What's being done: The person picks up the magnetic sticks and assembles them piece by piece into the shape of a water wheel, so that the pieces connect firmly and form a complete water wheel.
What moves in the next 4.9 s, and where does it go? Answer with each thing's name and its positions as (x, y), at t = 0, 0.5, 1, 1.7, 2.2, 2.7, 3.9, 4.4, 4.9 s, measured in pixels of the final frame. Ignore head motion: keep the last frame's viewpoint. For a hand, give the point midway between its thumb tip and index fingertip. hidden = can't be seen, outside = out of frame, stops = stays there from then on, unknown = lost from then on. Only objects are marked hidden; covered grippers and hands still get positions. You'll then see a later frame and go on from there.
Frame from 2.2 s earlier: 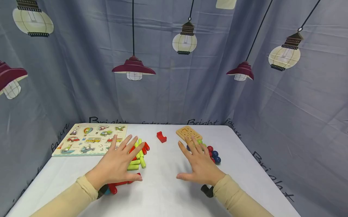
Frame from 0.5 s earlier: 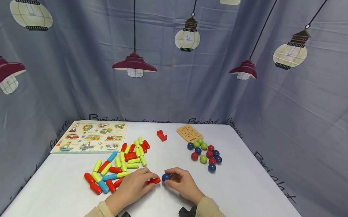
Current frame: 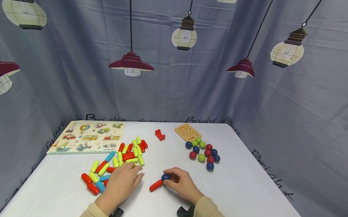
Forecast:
red magnetic stick: (156, 186) (157, 186) (158, 187) (159, 192) (165, 193) (168, 193) hidden hidden (173, 181)
yellow-green magnetic stick: (124, 174) (128, 174) (132, 172) (152, 181) (155, 186) (156, 188) (162, 193) (162, 194) (168, 194)
yellow-green magnetic stick: (131, 165) (131, 165) (131, 165) (131, 165) (133, 169) (136, 173) (153, 184) (153, 184) (156, 190)
light blue magnetic stick: (105, 178) (105, 178) (105, 178) (105, 178) (105, 178) (105, 178) hidden (130, 172) (133, 172)
left hand: (147, 175) (130, 176) (136, 174) (155, 184) (147, 172) (139, 174) (129, 173) (132, 173) (135, 175)

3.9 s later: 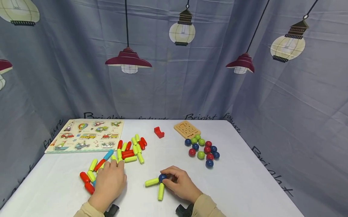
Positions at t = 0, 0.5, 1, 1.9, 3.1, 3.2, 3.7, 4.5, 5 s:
dark blue magnetic ball: (163, 178) (163, 179) (163, 178) (160, 180) (160, 182) (159, 183) (159, 182) (160, 182) (157, 184)
red magnetic stick: hidden hidden (172, 179) (169, 179) (165, 178) (166, 178) (164, 173) (163, 172) (157, 173)
yellow-green magnetic stick: (161, 192) (161, 193) (167, 192) (166, 193) hidden hidden hidden (170, 181) (167, 182)
yellow-green magnetic stick: (152, 182) (152, 183) (155, 188) (153, 191) (162, 197) (162, 197) (164, 195) stops
light blue magnetic stick: hidden (127, 171) (130, 171) (149, 180) (152, 193) (151, 194) (153, 194) (155, 195) (155, 199)
red magnetic stick: (115, 182) (115, 182) (115, 182) (115, 182) (146, 180) (147, 181) (148, 183) (149, 186) (146, 191)
red magnetic stick: (110, 168) (110, 168) (110, 168) (110, 168) (110, 168) (110, 168) (110, 168) (127, 170) (148, 181)
left hand: (128, 172) (130, 171) (134, 173) (154, 183) (150, 183) (151, 184) (145, 176) (132, 174) (152, 183)
right hand: (164, 178) (164, 178) (163, 178) (161, 179) (162, 183) (161, 183) (164, 178) (161, 182) (159, 183)

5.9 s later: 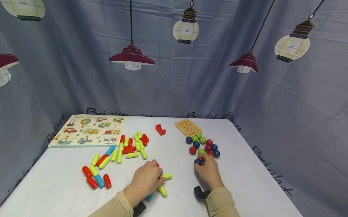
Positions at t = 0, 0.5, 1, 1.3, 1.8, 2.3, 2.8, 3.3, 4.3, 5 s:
red magnetic stick: (158, 165) (159, 165) (161, 168) (164, 173) (166, 175) (167, 174) (165, 173) (166, 174) (163, 188) (163, 188)
yellow-green magnetic stick: (166, 177) (167, 175) (166, 180) (163, 184) (162, 188) (162, 188) (162, 188) (163, 188) (151, 192) (153, 192)
yellow-green magnetic stick: (163, 191) (163, 189) (158, 190) (151, 190) (149, 193) (147, 195) (149, 193) (149, 193) hidden hidden
red magnetic stick: hidden hidden hidden hidden hidden (156, 163) (156, 167) (155, 171) (165, 175) (167, 174)
dark blue magnetic ball: (198, 162) (176, 173) (177, 180) (173, 191) (169, 197) (169, 197) (170, 196) (170, 197) (148, 205) (150, 203)
green magnetic ball: (201, 153) (201, 153) (200, 154) (200, 155) (181, 169) (176, 171) (176, 171) (175, 171) (170, 198) (172, 197)
dark red magnetic ball: (210, 154) (210, 154) (210, 154) (210, 154) (210, 154) (210, 154) (210, 154) (210, 154) (189, 162) (177, 171)
right hand: (200, 163) (180, 172) unknown

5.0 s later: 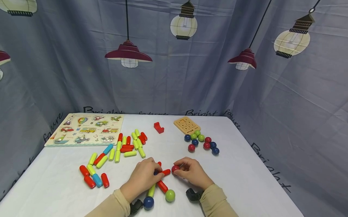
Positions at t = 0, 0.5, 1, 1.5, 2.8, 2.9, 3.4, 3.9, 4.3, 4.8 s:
red magnetic stick: (162, 186) (161, 188) (161, 188) (159, 191) (161, 194) (161, 194) (161, 193) (159, 192) (156, 192) (155, 193)
yellow-green magnetic stick: (151, 191) (152, 192) (151, 192) (149, 192) (149, 198) (149, 198) (149, 197) (150, 193) (147, 191) (147, 190)
light blue magnetic stick: hidden hidden hidden hidden (157, 166) (157, 166) (156, 165) (157, 169) (161, 171) (163, 172)
red magnetic stick: (159, 164) (159, 164) (159, 165) (161, 170) (166, 173) (167, 173) (168, 173) (165, 174) (167, 179) (167, 181)
red magnetic stick: (165, 172) (165, 172) (165, 173) (166, 178) (167, 184) (167, 184) (167, 184) (166, 184) (164, 188) (163, 189)
dark blue magnetic ball: (148, 203) (150, 203) (149, 204) (143, 204) (144, 206) (144, 206) (144, 206) (144, 206) (139, 202) (137, 199)
green magnetic ball: (170, 195) (169, 197) (168, 199) (163, 204) (164, 206) (164, 206) (164, 205) (164, 206) (157, 207) (154, 207)
dark red magnetic ball: (176, 169) (176, 170) (174, 171) (176, 176) (178, 187) (178, 187) (178, 187) (177, 187) (173, 197) (171, 200)
dark red magnetic ball: (191, 148) (191, 148) (191, 148) (190, 149) (176, 166) (175, 167) (174, 169) (174, 170) (177, 179) (178, 182)
dark blue magnetic ball: (215, 151) (215, 151) (215, 151) (215, 151) (215, 151) (215, 151) (215, 151) (215, 151) (216, 153) (187, 158)
left hand: (166, 175) (165, 176) (166, 176) (162, 181) (167, 183) (167, 183) (168, 182) (161, 183) stops
right hand: (177, 169) (177, 169) (181, 162) (193, 150) (178, 167) (178, 167) (179, 166) (219, 150) (218, 152) (189, 158)

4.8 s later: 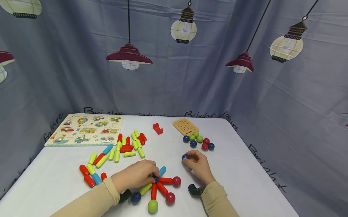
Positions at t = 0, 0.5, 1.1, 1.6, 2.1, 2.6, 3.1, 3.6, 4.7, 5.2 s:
red magnetic stick: (154, 192) (148, 191) (147, 192) (145, 192) (145, 193) (145, 193) (144, 193) hidden (144, 178) (143, 176)
yellow-green magnetic stick: (146, 189) hidden hidden hidden hidden hidden hidden hidden (147, 171) (147, 168)
yellow-green magnetic stick: hidden hidden hidden (160, 169) (160, 168) (160, 168) (160, 169) (166, 177) (164, 172) (164, 171)
light blue magnetic stick: (162, 172) (164, 175) (167, 173) (165, 175) (165, 176) (165, 176) (165, 177) (164, 186) (164, 183) (163, 182)
red magnetic stick: (166, 181) (165, 186) (165, 186) (163, 188) (163, 188) (163, 188) (163, 189) (153, 196) (154, 190) (153, 189)
red magnetic stick: (162, 189) (157, 191) (157, 192) (155, 192) (155, 192) (155, 192) (155, 193) hidden (144, 186) (145, 185)
dark blue magnetic ball: (136, 198) hidden hidden hidden hidden hidden hidden (140, 164) (141, 162) (140, 161)
green magnetic ball: (153, 206) (142, 204) hidden hidden (139, 199) (139, 199) (138, 199) hidden hidden (133, 177)
dark red magnetic ball: (170, 198) (160, 204) (158, 204) (155, 206) (155, 206) (155, 206) (154, 207) hidden (135, 195) (134, 194)
dark red magnetic ball: (177, 181) (174, 191) (174, 193) (172, 195) (172, 196) (172, 197) (171, 198) (151, 206) (152, 204) (152, 202)
dark blue magnetic ball: (185, 158) (177, 165) (175, 169) (175, 172) (175, 172) (175, 173) (176, 174) (175, 193) (174, 189) (173, 188)
dark red magnetic ball: (205, 147) (205, 147) (205, 147) (205, 147) (205, 147) (201, 150) (189, 156) (178, 164) (172, 167) (172, 166)
left hand: (160, 182) (163, 178) (166, 178) (164, 179) (162, 182) (162, 182) (161, 183) (163, 186) (147, 172) (148, 177)
right hand: (188, 158) (180, 165) (178, 169) (184, 163) (208, 148) (202, 151) (191, 157) (181, 164) (176, 168) (176, 166)

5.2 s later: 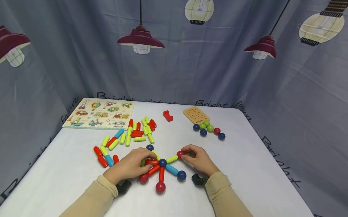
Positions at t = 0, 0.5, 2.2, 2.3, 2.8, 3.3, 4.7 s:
red magnetic stick: (152, 162) (152, 163) (152, 175) stops
yellow-green magnetic stick: (156, 155) (156, 155) (154, 163) stops
red magnetic stick: (162, 175) (162, 175) (168, 180) stops
red magnetic stick: (154, 171) (155, 169) (159, 181) stops
dark blue magnetic ball: (150, 148) (150, 148) (146, 157) stops
green magnetic ball: (143, 162) (143, 163) (141, 181) stops
dark red magnetic ball: (144, 178) (144, 180) (155, 194) stops
dark red magnetic ball: (160, 187) (160, 188) (174, 192) stops
dark blue magnetic ball: (182, 175) (182, 175) (185, 168) (185, 168) (184, 168) (185, 168) (184, 173)
dark red magnetic ball: (181, 155) (180, 154) (172, 153) stops
yellow-green magnetic stick: (128, 140) (128, 140) (129, 141) (129, 142) (131, 142) (132, 143) (157, 154)
left hand: (157, 164) (159, 167) (138, 142) (135, 143) (134, 142) (134, 145) (160, 155)
right hand: (184, 155) (184, 154) (182, 168) (182, 168) (182, 168) (182, 168) (179, 160)

